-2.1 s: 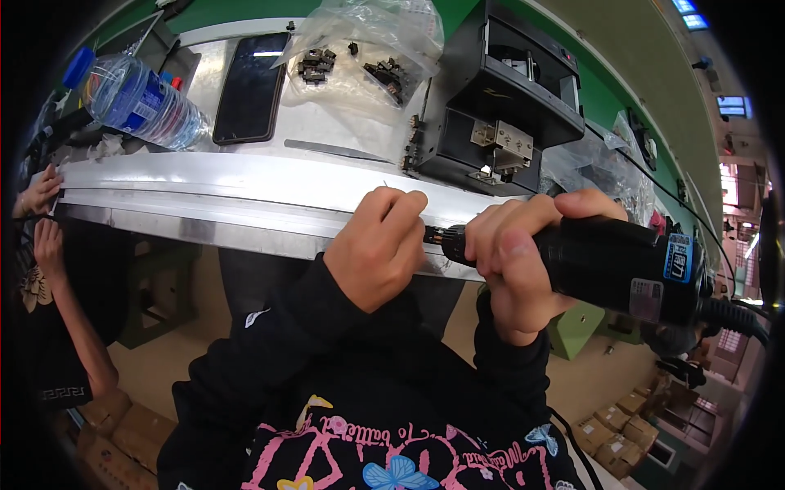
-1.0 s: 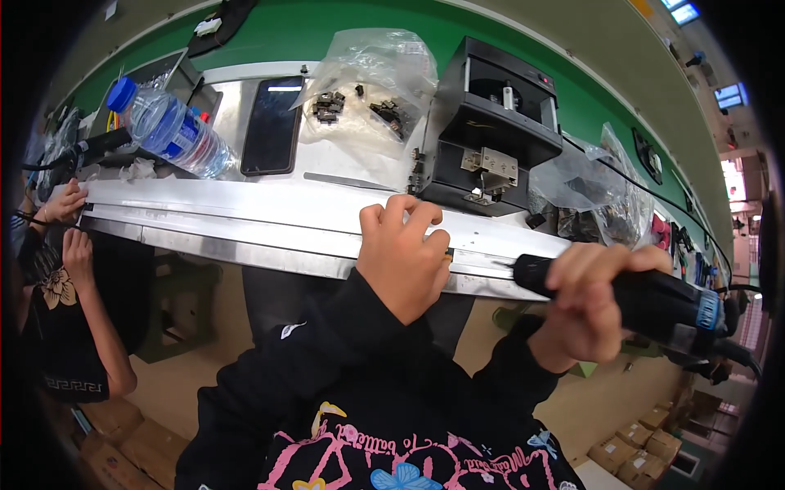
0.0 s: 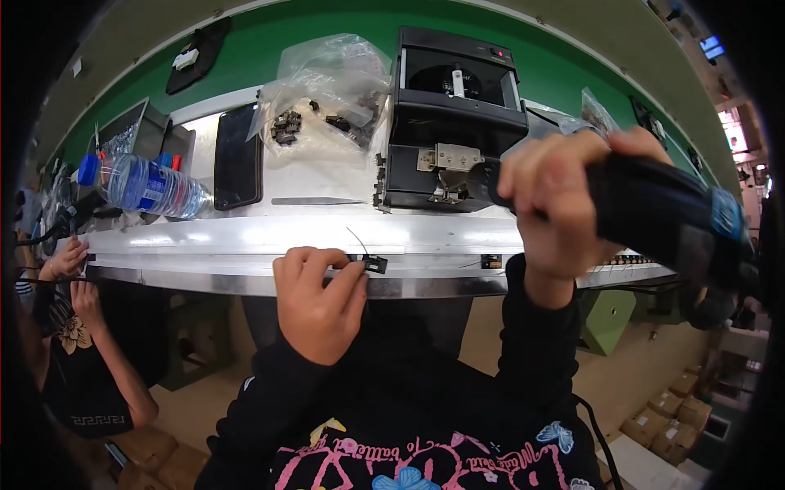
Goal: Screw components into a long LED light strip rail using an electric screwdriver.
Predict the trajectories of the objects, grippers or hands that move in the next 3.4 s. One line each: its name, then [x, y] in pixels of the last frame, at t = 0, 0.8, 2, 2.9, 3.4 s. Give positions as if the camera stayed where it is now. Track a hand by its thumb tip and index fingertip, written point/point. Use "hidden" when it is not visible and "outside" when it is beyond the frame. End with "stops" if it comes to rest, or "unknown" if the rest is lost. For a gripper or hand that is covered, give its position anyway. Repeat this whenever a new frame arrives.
black electric screwdriver: [626, 206] [637, 224] [608, 210] [585, 280] [572, 275]
small black wired component: [375, 263] [393, 258] stops
left hand: [354, 280]/[357, 266] [368, 197]/[364, 189] [365, 187]/[362, 175] [375, 280]/[391, 260] [377, 281]/[392, 267]
right hand: [554, 161]/[612, 105] [566, 171]/[615, 109] [519, 182]/[564, 114] [490, 256]/[536, 213] [468, 256]/[516, 205]

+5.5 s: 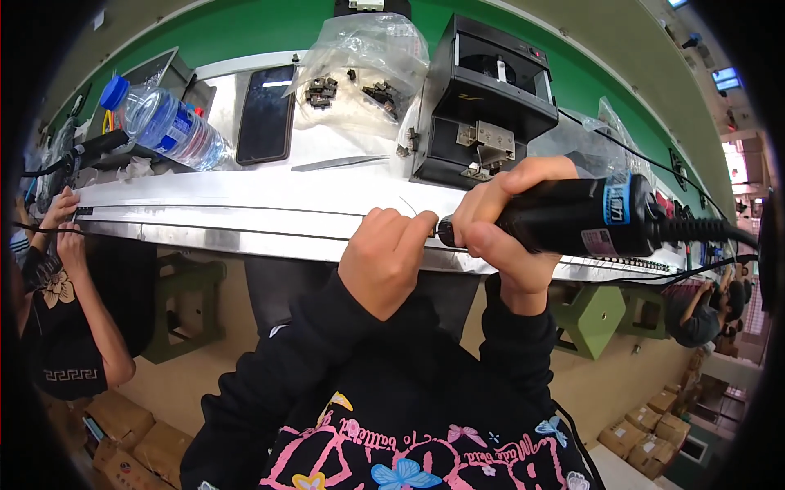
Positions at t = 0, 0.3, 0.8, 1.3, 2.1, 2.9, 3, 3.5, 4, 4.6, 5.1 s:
black electric screwdriver: [558, 218] [632, 204] [608, 106] [636, 201] [608, 209] [547, 220] [531, 242] [585, 250] [662, 305] [632, 274] [623, 280]
small black wired component: [433, 229] [432, 232] [428, 233] [428, 233] [429, 233] [424, 232] [423, 231] [439, 231] [511, 238] stops
small black wired component: hidden hidden [387, 228] [386, 225] [387, 224] hidden hidden hidden [497, 237] stops
left hand: [413, 238]/[432, 221] [417, 240]/[433, 220] [413, 245]/[421, 215] [412, 244]/[422, 220] [406, 253]/[420, 224] [408, 249]/[421, 222] [412, 247]/[421, 224] [427, 237]/[427, 228] [484, 249]/[495, 227] [357, 177]/[355, 174] [394, 149]/[396, 146]
right hand: [465, 226]/[508, 174] [585, 181]/[634, 133] [534, 89]/[556, 49] [595, 164]/[636, 122] [540, 175]/[587, 111] [445, 204]/[488, 172] [432, 226]/[477, 199] [514, 240]/[565, 185] [644, 292]/[681, 260] [600, 258]/[635, 227] [590, 267]/[626, 235]

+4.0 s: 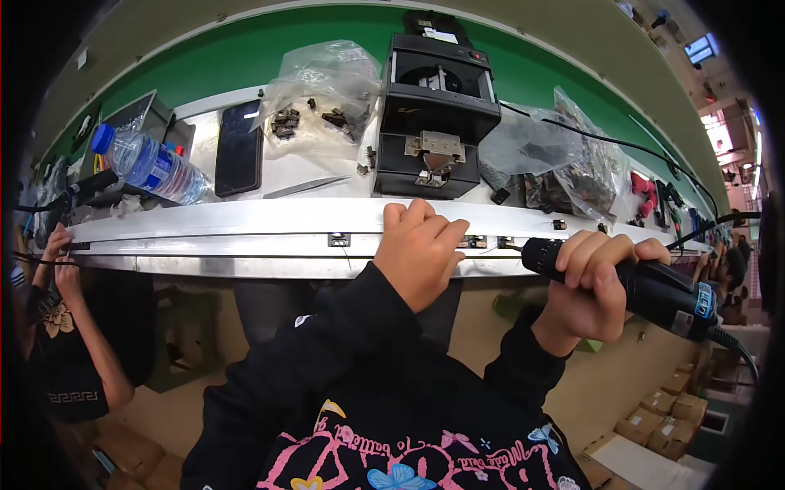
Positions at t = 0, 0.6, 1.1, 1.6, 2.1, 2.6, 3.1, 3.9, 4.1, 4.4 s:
black electric screwdriver: [632, 284] [595, 257] [586, 266] [528, 267] [516, 258] [516, 258] [516, 258] [512, 264] [510, 262] [521, 257]
left hand: [453, 255]/[460, 232] [323, 200]/[322, 197] [359, 169]/[362, 167] [317, 255]/[330, 251] [350, 278]/[364, 261] [321, 229]/[331, 222] [295, 248]/[293, 227] [336, 253]/[341, 242] stops
right hand: [609, 274]/[646, 234] [557, 246]/[590, 209] [549, 257]/[584, 219] [494, 264]/[549, 230] [375, 258]/[349, 230] [370, 274]/[348, 238] [368, 271]/[344, 234] [455, 273]/[494, 223] [454, 271]/[487, 222] [469, 260]/[510, 222]

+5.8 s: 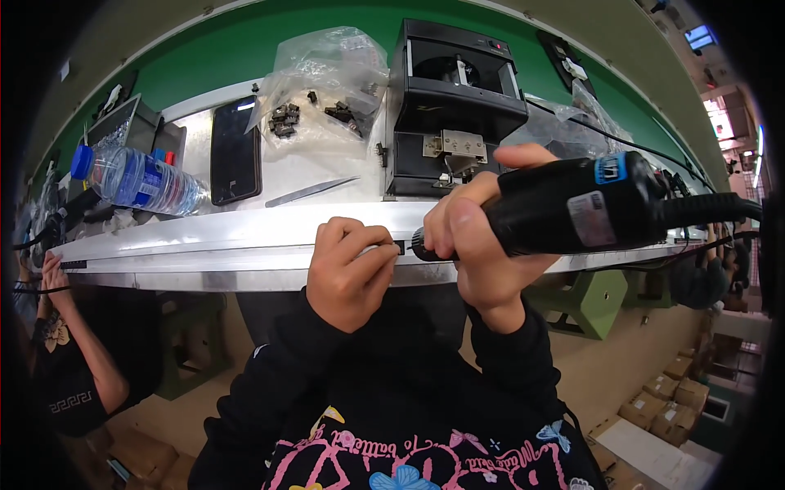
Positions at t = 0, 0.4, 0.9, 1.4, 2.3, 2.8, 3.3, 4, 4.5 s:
black electric screwdriver: [552, 211] [534, 218] [498, 271] [616, 161] [519, 224] [490, 237] [482, 245] [536, 273] [620, 345]
left hand: [385, 259]/[394, 247] [389, 259]/[396, 247] [395, 262]/[400, 254] [391, 261]/[399, 253] [380, 269]/[390, 245] [384, 268]/[393, 248] [390, 267]/[395, 249] [395, 253]/[390, 252] [442, 252]/[445, 250]
right hand: [456, 203]/[505, 140] [444, 208]/[484, 154] [409, 252]/[449, 221] [562, 143]/[600, 88] [426, 229]/[465, 164] [412, 227]/[445, 172] [411, 232]/[449, 187] [420, 260]/[462, 208] [580, 315]/[612, 310]

